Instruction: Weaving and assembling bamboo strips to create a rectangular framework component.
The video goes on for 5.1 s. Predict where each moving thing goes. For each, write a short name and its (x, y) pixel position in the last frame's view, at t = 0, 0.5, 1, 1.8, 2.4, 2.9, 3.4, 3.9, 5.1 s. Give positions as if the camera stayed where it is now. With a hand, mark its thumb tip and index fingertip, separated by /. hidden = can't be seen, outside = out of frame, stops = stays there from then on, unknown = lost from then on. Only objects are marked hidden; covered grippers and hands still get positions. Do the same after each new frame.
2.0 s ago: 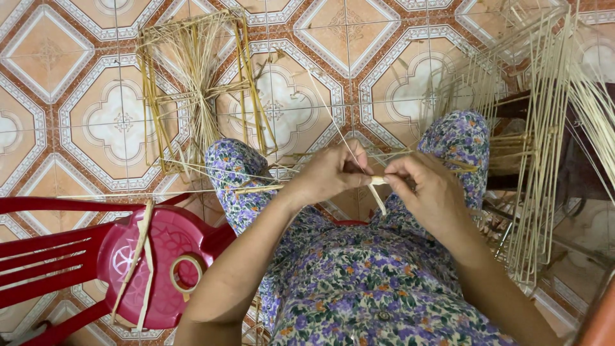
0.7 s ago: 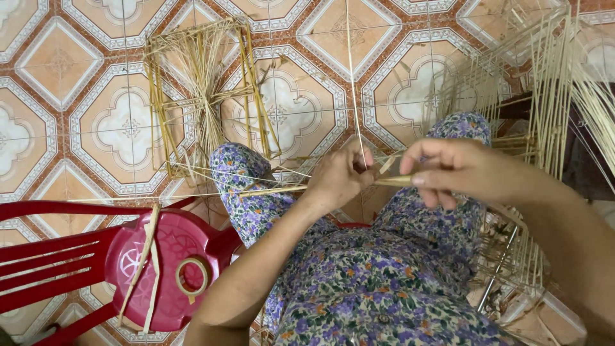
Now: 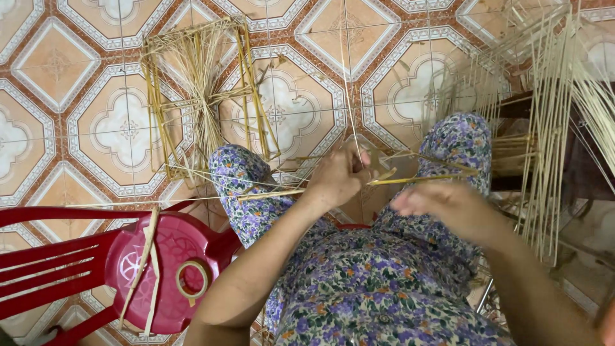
rectangular bamboo frame: (356, 177) (354, 174) (357, 175) (358, 174) (357, 177) (356, 173) (360, 175) (356, 173) (343, 188)
flat beige binding strip: (382, 168) (374, 188) (386, 188) (443, 167) (372, 187) (381, 177) (413, 196) (445, 213) (372, 159)
thin pale bamboo strip: (349, 106) (355, 107) (341, 106) (351, 121) (366, 121) (379, 127) (400, 129) (305, 138) hidden
left hand: (374, 174)/(363, 168) (372, 170)/(363, 163) (368, 180)/(366, 170) (386, 176)/(367, 169) (375, 174)/(365, 168) (380, 175)/(368, 166) (363, 183)/(380, 141) (346, 180)/(354, 167) (368, 174)/(369, 179)
right hand: (425, 187)/(411, 188) (377, 194)/(377, 183) (397, 199)/(394, 196) (472, 143)/(415, 151) (379, 222)/(371, 227) (383, 180)/(376, 175) (424, 206)/(408, 210) (421, 191)/(394, 182) unknown

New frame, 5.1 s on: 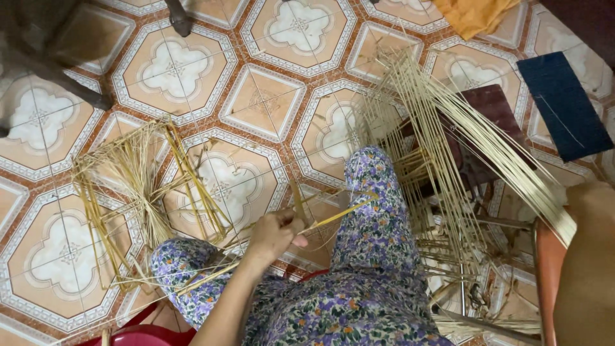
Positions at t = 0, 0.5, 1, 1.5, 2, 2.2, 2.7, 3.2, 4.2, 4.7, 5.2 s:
rectangular bamboo frame: (281, 238) (275, 235) (288, 234) (287, 235) (285, 237) (284, 237) (285, 238) (284, 237) (275, 223) (278, 220) (282, 220)
flat beige binding strip: (299, 204) (301, 213) (303, 223) (305, 233) (304, 235) (302, 237) (300, 239) (299, 239) hidden hidden hidden
thin pale bamboo strip: hidden hidden hidden (258, 199) (283, 181) (294, 172) (240, 153) (240, 151) (294, 161) hidden hidden
long thin pale bamboo strip: hidden hidden (495, 35) (397, 185) (274, 185) (241, 145) (281, 121) (282, 125) (378, 174) (354, 161) (324, 145)
left hand: (299, 218)/(303, 221) (306, 221)/(305, 197) (324, 226)/(327, 213) (301, 203)/(323, 202) (300, 202)/(320, 202) (296, 200)/(317, 198) (296, 200)/(322, 195) (296, 203)/(319, 199) (298, 200)/(309, 206) (306, 208)/(289, 202) (315, 209)/(301, 210)

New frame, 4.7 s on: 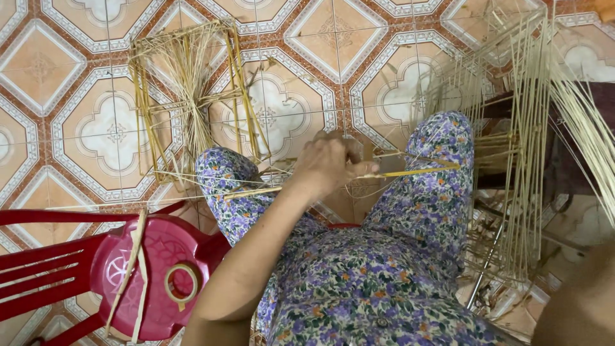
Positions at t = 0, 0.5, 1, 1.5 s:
flat beige binding strip: hidden hidden (405, 127) (416, 86)
long thin pale bamboo strip: (436, 136) (417, 107) (310, 133) (291, 158)
left hand: (379, 170)/(357, 158) (384, 173)/(366, 170) (392, 177)/(399, 168) (379, 145)/(381, 127)

